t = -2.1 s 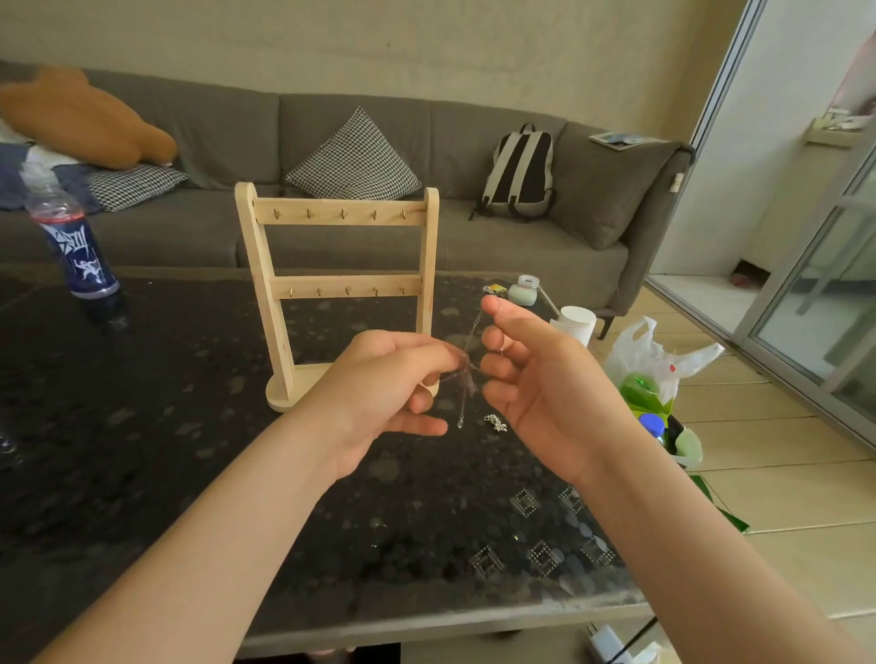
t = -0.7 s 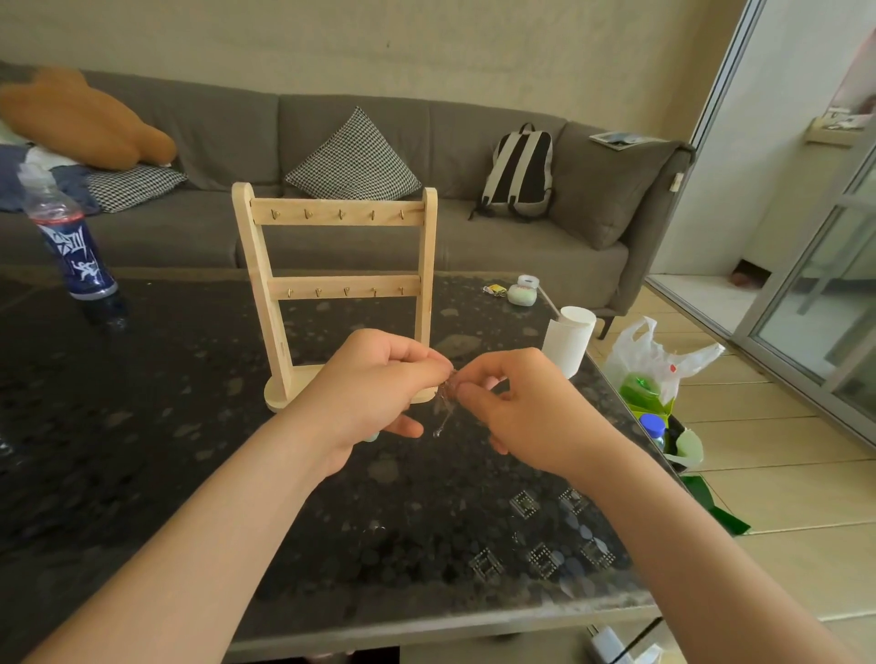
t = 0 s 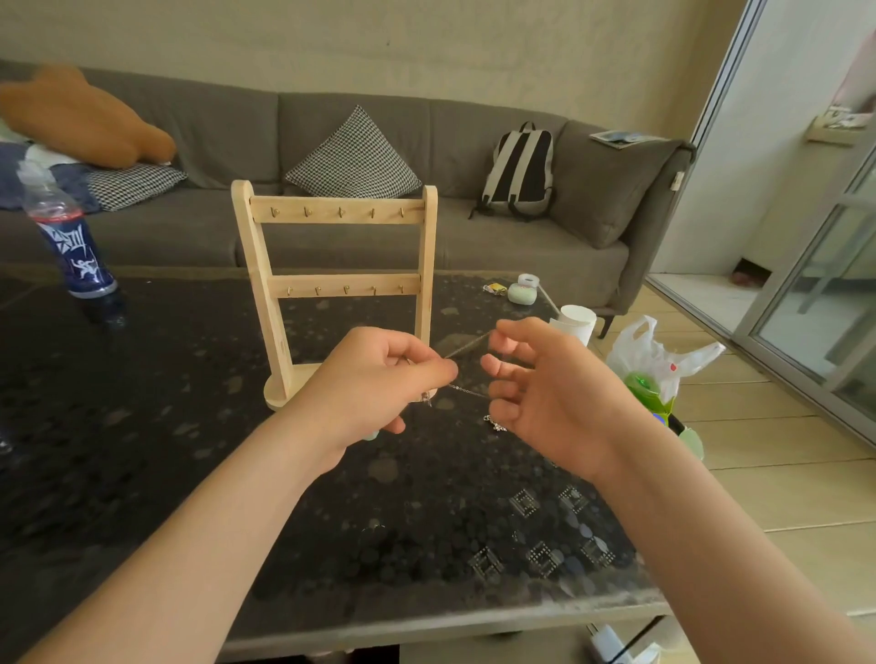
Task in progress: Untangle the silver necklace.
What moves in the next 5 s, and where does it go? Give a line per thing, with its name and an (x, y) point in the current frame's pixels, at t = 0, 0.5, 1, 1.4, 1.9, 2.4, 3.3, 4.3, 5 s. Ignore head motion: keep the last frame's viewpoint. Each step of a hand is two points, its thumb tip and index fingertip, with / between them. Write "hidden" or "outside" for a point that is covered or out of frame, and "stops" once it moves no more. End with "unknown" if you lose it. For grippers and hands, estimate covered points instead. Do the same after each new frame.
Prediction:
silver necklace: (454, 370) (440, 390) (435, 378) (438, 372) (444, 381) (449, 384) (455, 391) stops
left hand: (456, 361)/(451, 371) (434, 355)/(430, 384) (434, 351)/(439, 374) (436, 365)/(438, 364) (441, 366)/(449, 392) (437, 378)/(458, 374) (446, 370)/(454, 367) (449, 367)/(458, 370) (432, 373)/(457, 376)
right hand: (488, 335)/(486, 352) (469, 371)/(456, 378) (457, 364)/(450, 382) (456, 371)/(445, 374) (459, 369)/(458, 382) (453, 374)/(449, 393) (461, 375)/(456, 396) (464, 383)/(477, 418) (488, 358)/(490, 385)

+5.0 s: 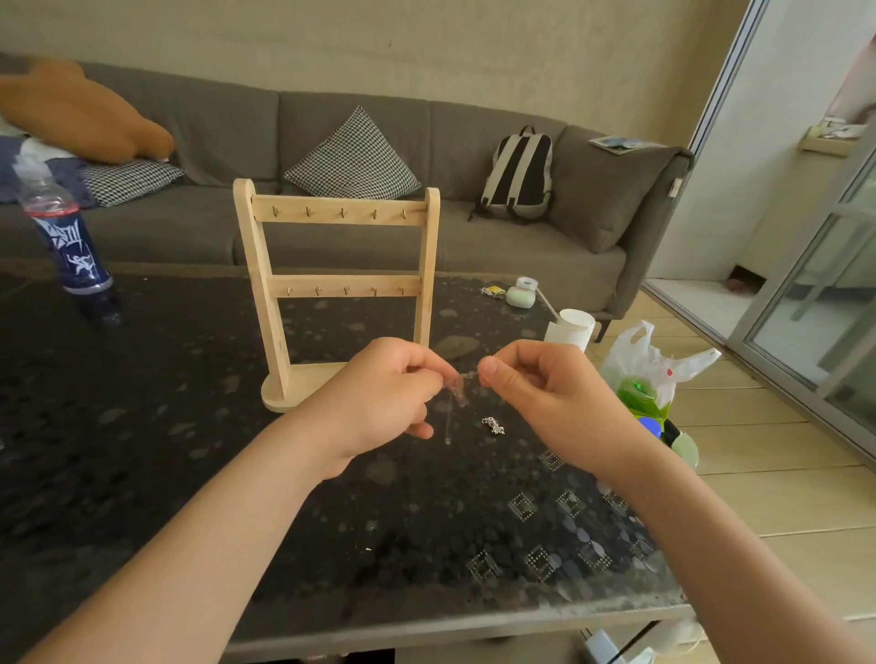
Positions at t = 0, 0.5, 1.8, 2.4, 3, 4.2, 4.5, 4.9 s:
silver necklace: (458, 389) (460, 387) (462, 379) (474, 403) (468, 406) (456, 393) (454, 387) (464, 410)
left hand: (433, 376)/(458, 379) (451, 369)/(466, 392) (463, 369)/(475, 369) (474, 371)/(478, 374) (464, 371)/(464, 371) (444, 368)/(462, 370) (442, 377)/(454, 368) (455, 388)/(469, 388)
right hand: (489, 361)/(491, 389) (477, 381)/(475, 382) (491, 355)/(481, 384) (487, 359)/(477, 395) (480, 379)/(467, 373) (501, 348)/(505, 366) (488, 362)/(473, 342) (485, 357)/(528, 390)

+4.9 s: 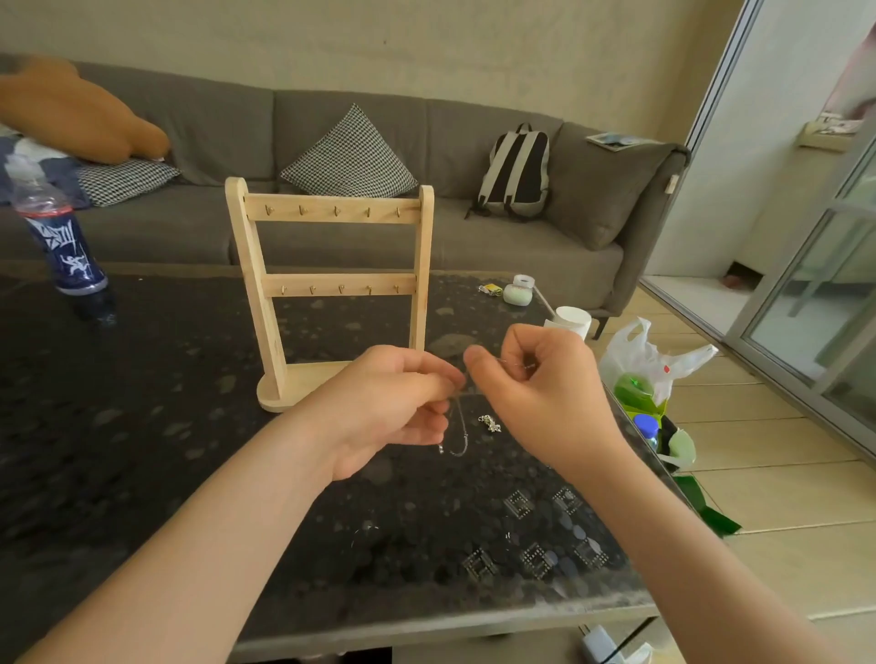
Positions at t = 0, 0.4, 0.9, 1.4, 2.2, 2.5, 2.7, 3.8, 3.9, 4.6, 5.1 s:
silver necklace: (458, 408) (482, 411) (463, 395) (470, 385) (460, 375) (469, 358) (472, 372) (483, 385) (476, 363) (470, 382) (457, 394)
left hand: (449, 386)/(464, 386) (468, 382)/(482, 383) (462, 354)/(477, 366) (444, 368)/(463, 381) (460, 371)/(465, 373) (453, 353)/(458, 362) (454, 363)/(452, 380) (450, 365)/(451, 372) (451, 363)/(455, 363) (436, 361)/(442, 351) (411, 360)/(422, 343)
right hand: (479, 354)/(522, 388) (508, 323)/(475, 375) (494, 363)/(490, 381) (476, 363)/(472, 376) (475, 368)/(471, 379) (495, 355)/(487, 367) (490, 343)/(492, 353) (491, 348)/(519, 339) (502, 331)/(516, 329) (521, 330)/(507, 359) (496, 380)/(475, 400)

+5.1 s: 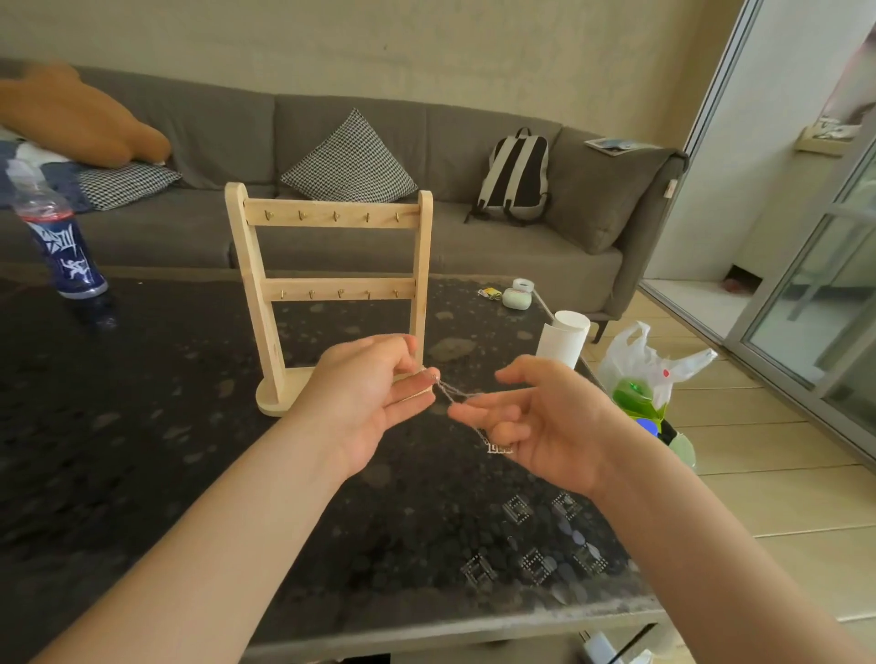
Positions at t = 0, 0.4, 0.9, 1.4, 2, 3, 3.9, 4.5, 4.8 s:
silver necklace: (456, 398) (448, 415) (463, 405) (460, 403) (451, 393) (465, 409) (463, 400) (453, 394) (442, 398)
left hand: (409, 365)/(421, 348) (421, 357)/(438, 342) (449, 369)/(471, 370) (445, 358)/(451, 359) (433, 333)/(440, 333) (439, 337)/(444, 339) (459, 343)/(478, 357) (441, 316)/(447, 365) (425, 350)/(425, 367)
right hand: (494, 384)/(473, 405) (454, 394)/(449, 409) (468, 361)/(458, 384) (474, 353)/(468, 380) (468, 367)/(459, 382) (470, 359)/(457, 385) (478, 350)/(485, 361) (473, 355)/(475, 370) (510, 324)/(519, 334)

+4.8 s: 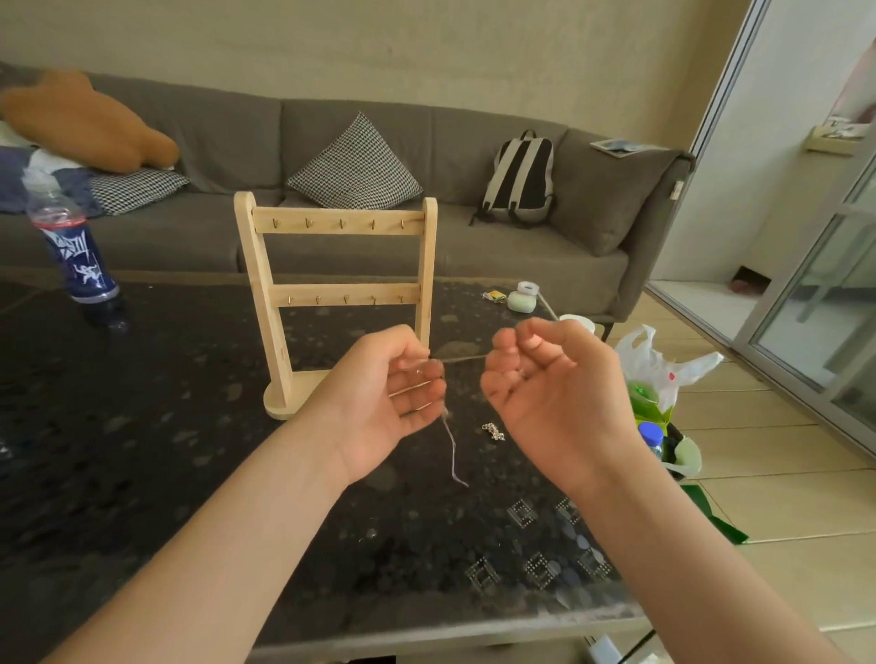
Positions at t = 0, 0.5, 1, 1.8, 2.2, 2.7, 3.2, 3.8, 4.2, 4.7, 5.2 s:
silver necklace: (446, 404) (437, 407) (444, 422) (439, 418) (436, 409) (422, 406) (455, 420) (453, 392) (449, 382) (446, 410) (436, 431)
left hand: (430, 356)/(430, 374) (437, 351)/(446, 375) (450, 371)/(447, 383) (440, 398)/(419, 380) (441, 385)/(414, 368) (425, 369)/(401, 360) (449, 386)/(464, 414) (431, 344)/(435, 347) (424, 348)/(426, 352) (427, 354)/(429, 352) (433, 357)/(438, 359)
right hand: (513, 332)/(523, 342) (512, 344)/(518, 325) (515, 352)/(506, 339) (455, 405)/(461, 401) (416, 451)/(455, 433) (446, 415)/(457, 421) (470, 360)/(468, 375) (469, 374)/(463, 380) (518, 334)/(511, 342) (515, 354)/(516, 330) (454, 405)/(447, 401)

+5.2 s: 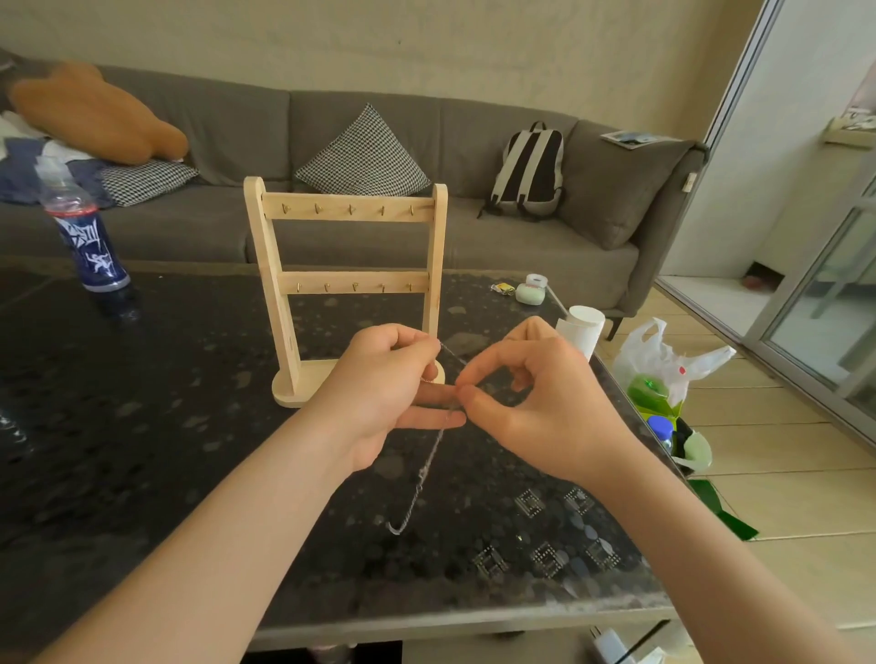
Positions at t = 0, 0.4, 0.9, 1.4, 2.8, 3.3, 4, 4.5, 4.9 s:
silver necklace: (445, 418) (447, 421) (475, 406) (483, 396) (466, 408) (466, 418) (466, 412) (454, 416) (460, 420)
left hand: (442, 344)/(447, 346) (438, 347)/(439, 354) (467, 369)/(476, 365) (467, 362)/(472, 366) (468, 364)/(470, 370) (469, 353)/(475, 365) (452, 337)/(464, 364) (473, 346)/(477, 358) (449, 343)/(440, 381)
right hand: (463, 391)/(457, 387) (459, 391)/(453, 388) (483, 356)/(472, 378) (485, 349)/(475, 369) (476, 364)/(474, 376) (482, 357)/(480, 373) (490, 348)/(483, 371) (487, 346)/(481, 366) (480, 349)/(471, 366)

